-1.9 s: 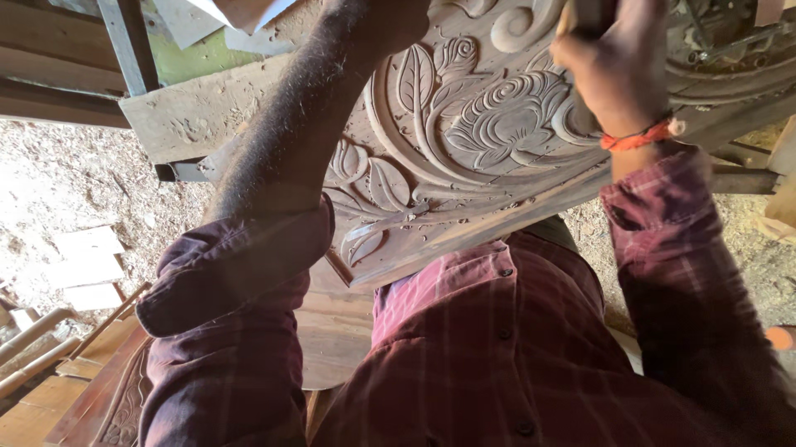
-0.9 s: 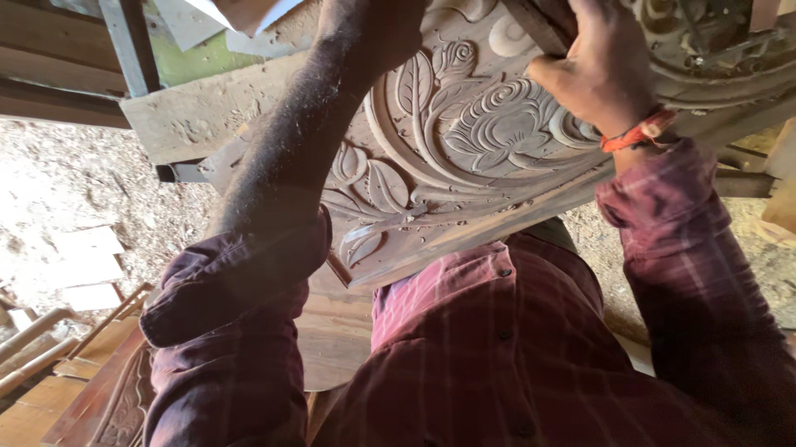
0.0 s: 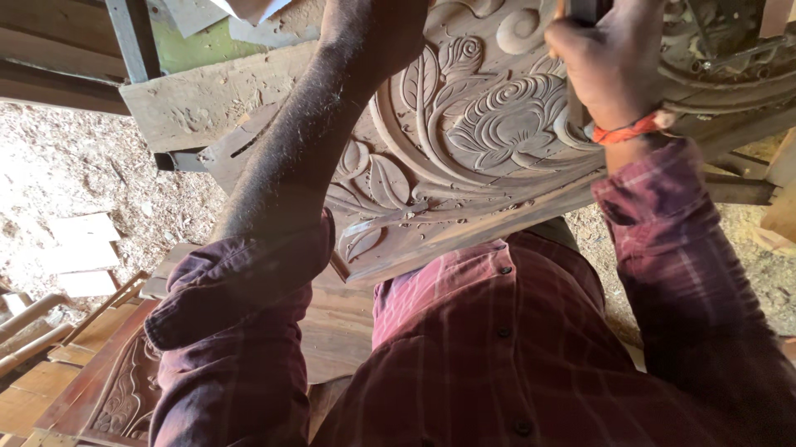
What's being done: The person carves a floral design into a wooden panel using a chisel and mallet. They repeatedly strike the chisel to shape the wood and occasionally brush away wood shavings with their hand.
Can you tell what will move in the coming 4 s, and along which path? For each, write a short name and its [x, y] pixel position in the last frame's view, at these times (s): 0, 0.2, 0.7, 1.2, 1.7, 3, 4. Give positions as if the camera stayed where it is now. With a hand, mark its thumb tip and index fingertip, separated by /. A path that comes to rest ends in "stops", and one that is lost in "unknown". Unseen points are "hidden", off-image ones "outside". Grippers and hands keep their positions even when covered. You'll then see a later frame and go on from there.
dark wooden bar mallet: [582, 31] [549, 20] [576, 17] [547, 14] [551, 12] [541, 2] [652, 29]
right hand: [552, 31]/[561, 13] [547, 45]/[559, 16] [546, 29]/[556, 23] [531, 30]/[550, 21] [531, 33]/[550, 19] [525, 39]/[576, 17] [654, 119]/[686, 21]

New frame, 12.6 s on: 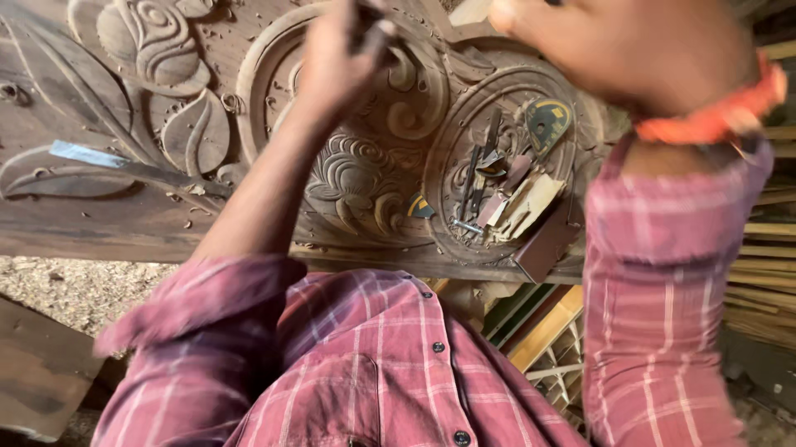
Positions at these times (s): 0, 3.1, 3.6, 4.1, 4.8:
thin steel carving chisel: [367, 19] hidden hidden hidden [384, 210]
left hand: [383, 27]/[375, 4] [345, 35]/[349, 36] [352, 35]/[350, 37] unknown

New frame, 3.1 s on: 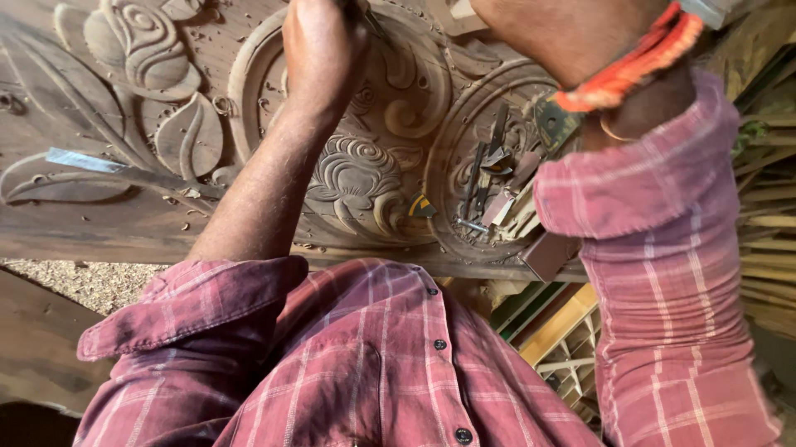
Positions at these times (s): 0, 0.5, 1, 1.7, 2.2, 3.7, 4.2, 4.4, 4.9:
dark wooden bar mallet: hidden hidden hidden [487, 244] [445, 237] [376, 219] [387, 238] [400, 213] [400, 238]
thin steel carving chisel: hidden hidden hidden [390, 183] [393, 98] [373, 117] [376, 127] [375, 129] [374, 121]

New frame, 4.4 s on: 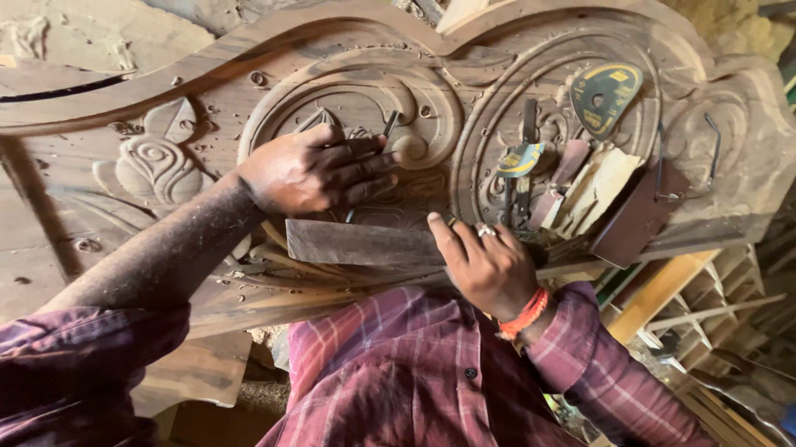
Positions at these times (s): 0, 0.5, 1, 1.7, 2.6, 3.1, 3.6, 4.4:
dark wooden bar mallet: [408, 247] [411, 274] [438, 244] [453, 241] [455, 225] [455, 215] [457, 185] [451, 172]
thin steel carving chisel: [372, 165] [365, 162] [375, 159] [369, 158] [369, 155] [369, 156] [365, 156] [357, 148]
left hand: [346, 173]/[378, 143] [350, 169]/[391, 162] [351, 174]/[393, 162] [360, 175]/[390, 155] [361, 177]/[384, 149] [361, 174]/[386, 149] [360, 171]/[383, 145] [354, 167]/[377, 137]
right hand: [445, 245]/[431, 219] [447, 237]/[433, 219] [467, 214]/[461, 203] [471, 197]/[471, 191] [467, 180]/[469, 180] [465, 164]/[465, 164] [465, 158]/[464, 152] [448, 153]/[465, 149]

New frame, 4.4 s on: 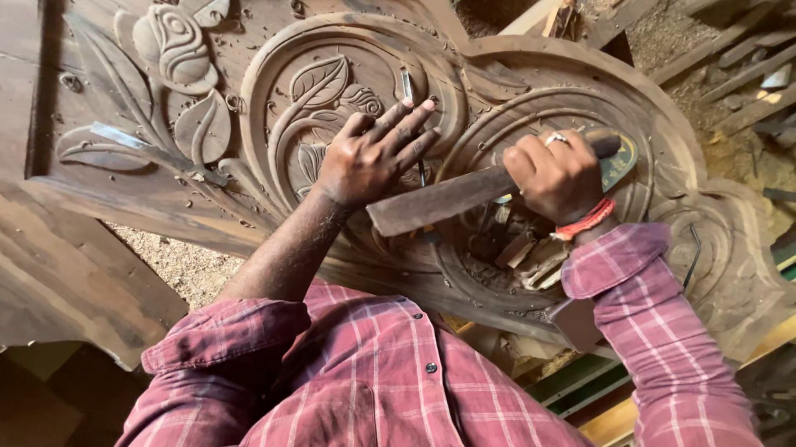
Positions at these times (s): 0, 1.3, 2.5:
dark wooden bar mallet: [490, 184] [496, 168] [514, 137]
thin steel carving chisel: [414, 128] [411, 122] [397, 107]
left hand: [402, 144]/[438, 126] [403, 140]/[434, 114] [385, 114]/[397, 83]
right hand: [496, 166]/[513, 169] [508, 150]/[517, 146] [534, 118]/[536, 113]

